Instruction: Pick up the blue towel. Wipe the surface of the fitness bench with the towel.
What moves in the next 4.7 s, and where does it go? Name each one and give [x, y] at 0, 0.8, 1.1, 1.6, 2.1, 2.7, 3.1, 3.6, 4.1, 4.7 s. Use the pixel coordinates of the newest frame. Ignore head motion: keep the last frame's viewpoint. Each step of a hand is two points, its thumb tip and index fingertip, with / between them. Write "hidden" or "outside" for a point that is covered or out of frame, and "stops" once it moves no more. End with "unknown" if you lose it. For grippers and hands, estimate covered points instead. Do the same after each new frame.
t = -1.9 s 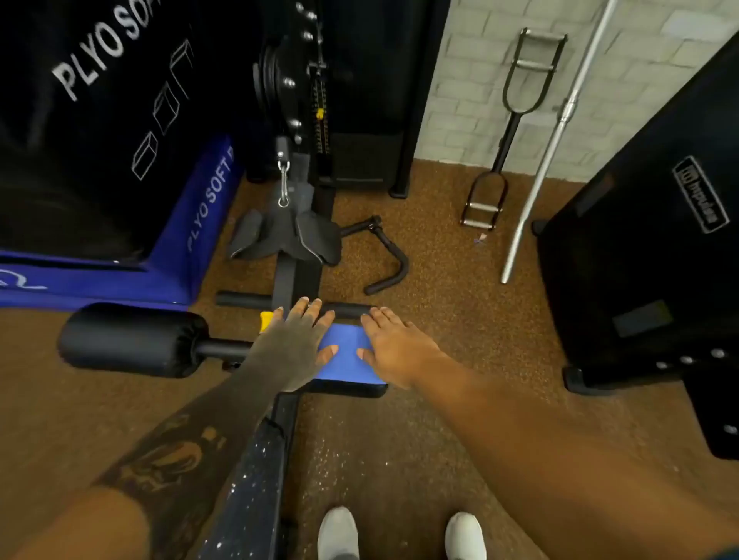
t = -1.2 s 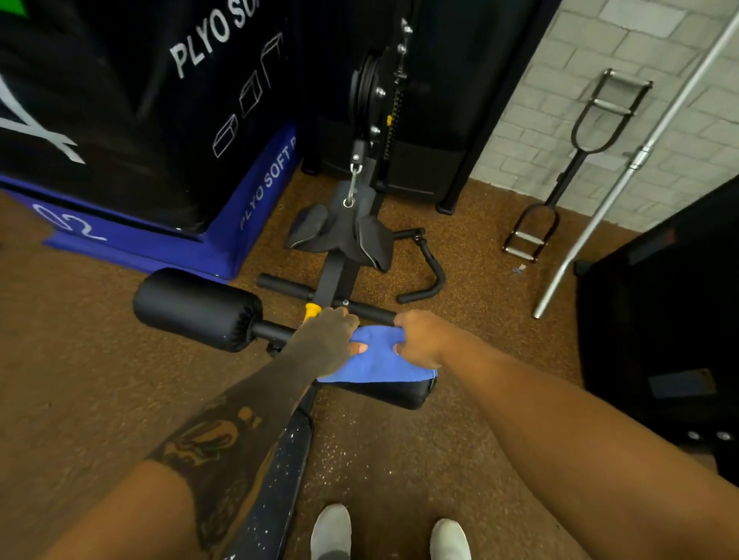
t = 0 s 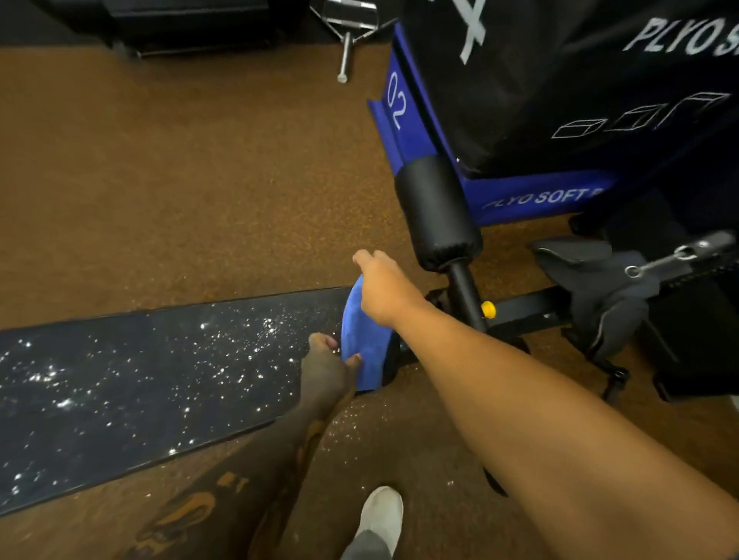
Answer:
blue towel: [366, 333] [350, 342] [352, 330] [357, 342] [368, 360] [371, 332] [369, 336] [357, 322] [337, 334] [331, 321]
left hand: [358, 355]/[337, 346] [328, 405]/[292, 342] [328, 405]/[290, 338] [332, 405]/[297, 332] [333, 407]/[298, 330] [324, 411]/[290, 330] [322, 413]/[288, 330] [319, 411]/[280, 331] [315, 414]/[275, 333] [303, 422]/[265, 336]
right hand: [379, 284]/[358, 262] [327, 340]/[340, 302] [332, 323]/[340, 287] [337, 337]/[345, 300] [351, 354]/[365, 319] [364, 317]/[385, 291] [363, 322]/[386, 296] [339, 314]/[353, 282] [317, 334]/[323, 298] [314, 315]/[328, 282]

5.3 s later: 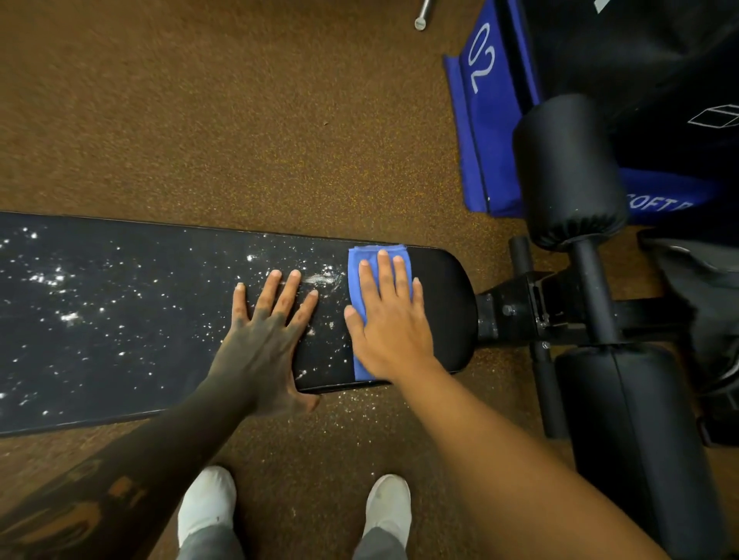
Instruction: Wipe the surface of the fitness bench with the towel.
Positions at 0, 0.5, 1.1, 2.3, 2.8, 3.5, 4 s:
blue towel: [380, 309] [376, 316] [389, 342] [358, 337] [351, 320] [328, 276] [327, 267]
left hand: [328, 406]/[308, 292] [326, 402]/[306, 294] [323, 407]/[304, 293] [313, 404]/[283, 290] [305, 405]/[276, 288] [280, 408]/[250, 286] [276, 409]/[244, 285]
right hand: [351, 308]/[370, 262] [356, 313]/[371, 268] [371, 346]/[385, 300] [332, 342]/[353, 294] [326, 320]/[347, 275] [300, 274]/[328, 233] [312, 258]/[337, 222]

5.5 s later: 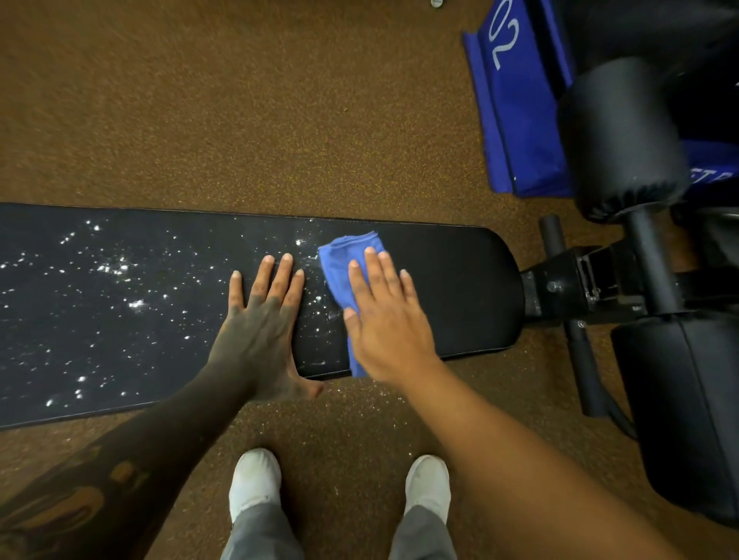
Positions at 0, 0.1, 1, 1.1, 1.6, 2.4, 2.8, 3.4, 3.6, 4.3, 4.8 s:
blue towel: [359, 300] [374, 291] [367, 328] [388, 316] [359, 328] [343, 333] [336, 337] [337, 312] [332, 330] [322, 274] [312, 255]
left hand: [331, 393]/[294, 276] [328, 393]/[294, 275] [305, 397]/[284, 275] [304, 395]/[284, 273] [311, 388]/[283, 274] [289, 393]/[260, 282] [288, 392]/[258, 282] [278, 391]/[247, 278] [278, 391]/[248, 277] [271, 391]/[224, 274] [257, 395]/[218, 275]
right hand: [350, 308]/[360, 260] [361, 296]/[377, 252] [355, 339]/[374, 293] [375, 321]/[401, 282] [343, 327]/[354, 281] [319, 347]/[337, 293] [313, 350]/[333, 297] [315, 312]/[338, 264] [310, 339]/[332, 287] [297, 278]/[322, 231] [297, 255]/[317, 207]

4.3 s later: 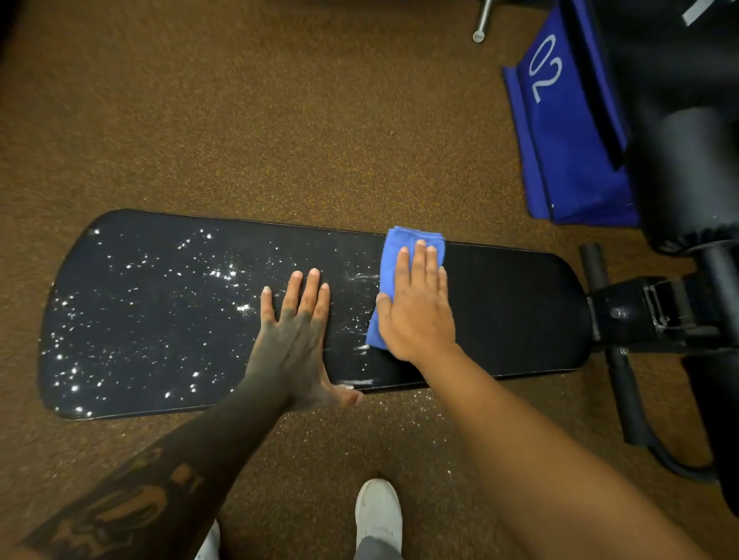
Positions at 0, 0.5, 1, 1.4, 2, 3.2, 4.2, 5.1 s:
blue towel: [406, 289] [397, 271] [376, 264] [367, 266] [363, 306] [360, 336] [345, 343] [333, 294]
left hand: [367, 396]/[320, 284] [356, 399]/[314, 285] [342, 400]/[303, 286] [328, 405]/[298, 288] [320, 407]/[290, 289] [303, 409]/[281, 292] [290, 407]/[267, 290] [273, 409]/[242, 289]
right hand: [384, 292]/[409, 249] [384, 270]/[403, 227] [358, 262]/[380, 220] [331, 260]/[348, 215] [329, 314]/[350, 264] [330, 358]/[351, 306] [321, 354]/[338, 304] [308, 301]/[331, 256]

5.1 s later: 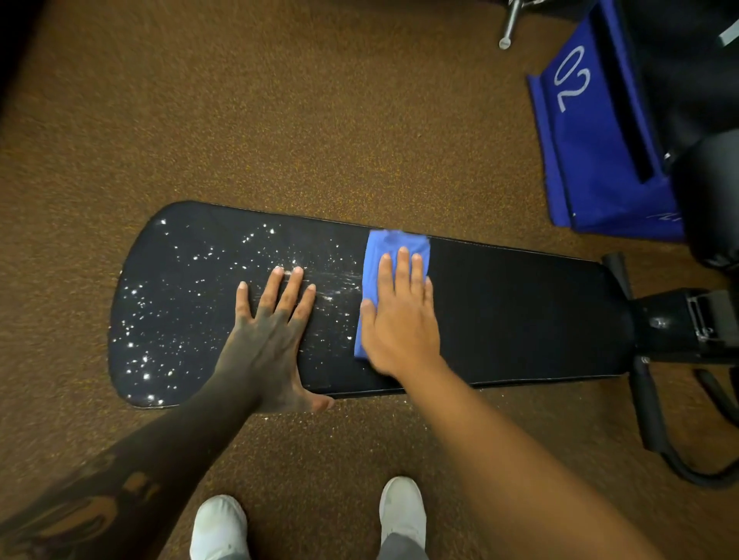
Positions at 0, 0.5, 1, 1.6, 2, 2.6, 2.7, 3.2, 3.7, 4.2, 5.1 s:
blue towel: [393, 293] [368, 299] [372, 273] [364, 305] [367, 333] [351, 282] [348, 274] [337, 294] [350, 299] [361, 314] [370, 331]
left hand: [340, 404]/[304, 285] [339, 405]/[301, 285] [337, 405]/[298, 286] [331, 405]/[302, 289] [330, 402]/[301, 286] [326, 402]/[296, 287] [325, 402]/[296, 287] [320, 403]/[292, 287] [311, 407]/[284, 288] stops
right hand: [369, 299]/[391, 256] [353, 308]/[360, 259] [351, 277]/[366, 231] [350, 275]/[354, 238] [350, 321]/[351, 277] [336, 279]/[336, 239] [335, 271]/[335, 233] [331, 299]/[326, 261] [348, 300]/[347, 260] [359, 321]/[366, 272] [354, 350]/[365, 306]

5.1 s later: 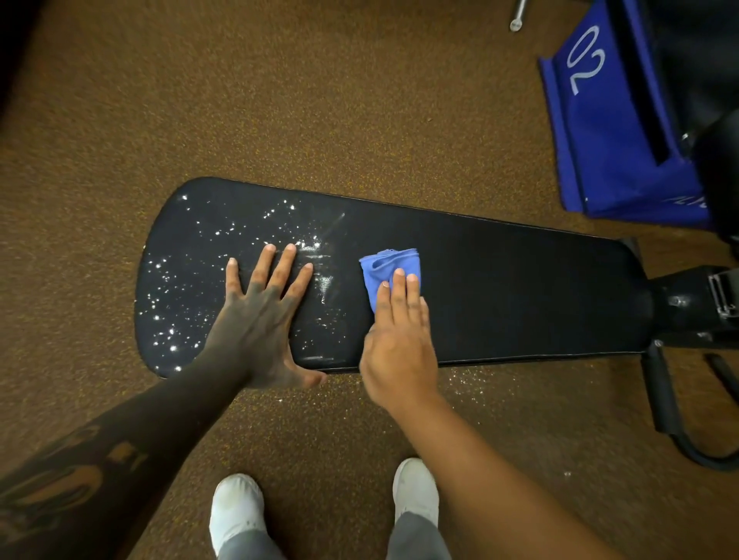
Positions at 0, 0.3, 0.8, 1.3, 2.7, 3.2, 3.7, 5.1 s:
blue towel: [393, 306] [394, 317] [372, 283] [360, 237] [303, 251] [312, 217] [312, 245] [331, 287]
left hand: [332, 379]/[304, 265] [328, 383]/[303, 265] [324, 381]/[294, 266] [316, 377]/[276, 259] [298, 379]/[260, 260] [298, 380]/[262, 261] [298, 381]/[261, 266] [281, 386]/[257, 263]
right hand: [377, 324]/[386, 281] [390, 325]/[385, 287] [347, 292]/[360, 243] [356, 245]/[346, 199] [307, 264]/[278, 220] [319, 221]/[298, 181] [297, 254]/[295, 200] [329, 287]/[338, 242]

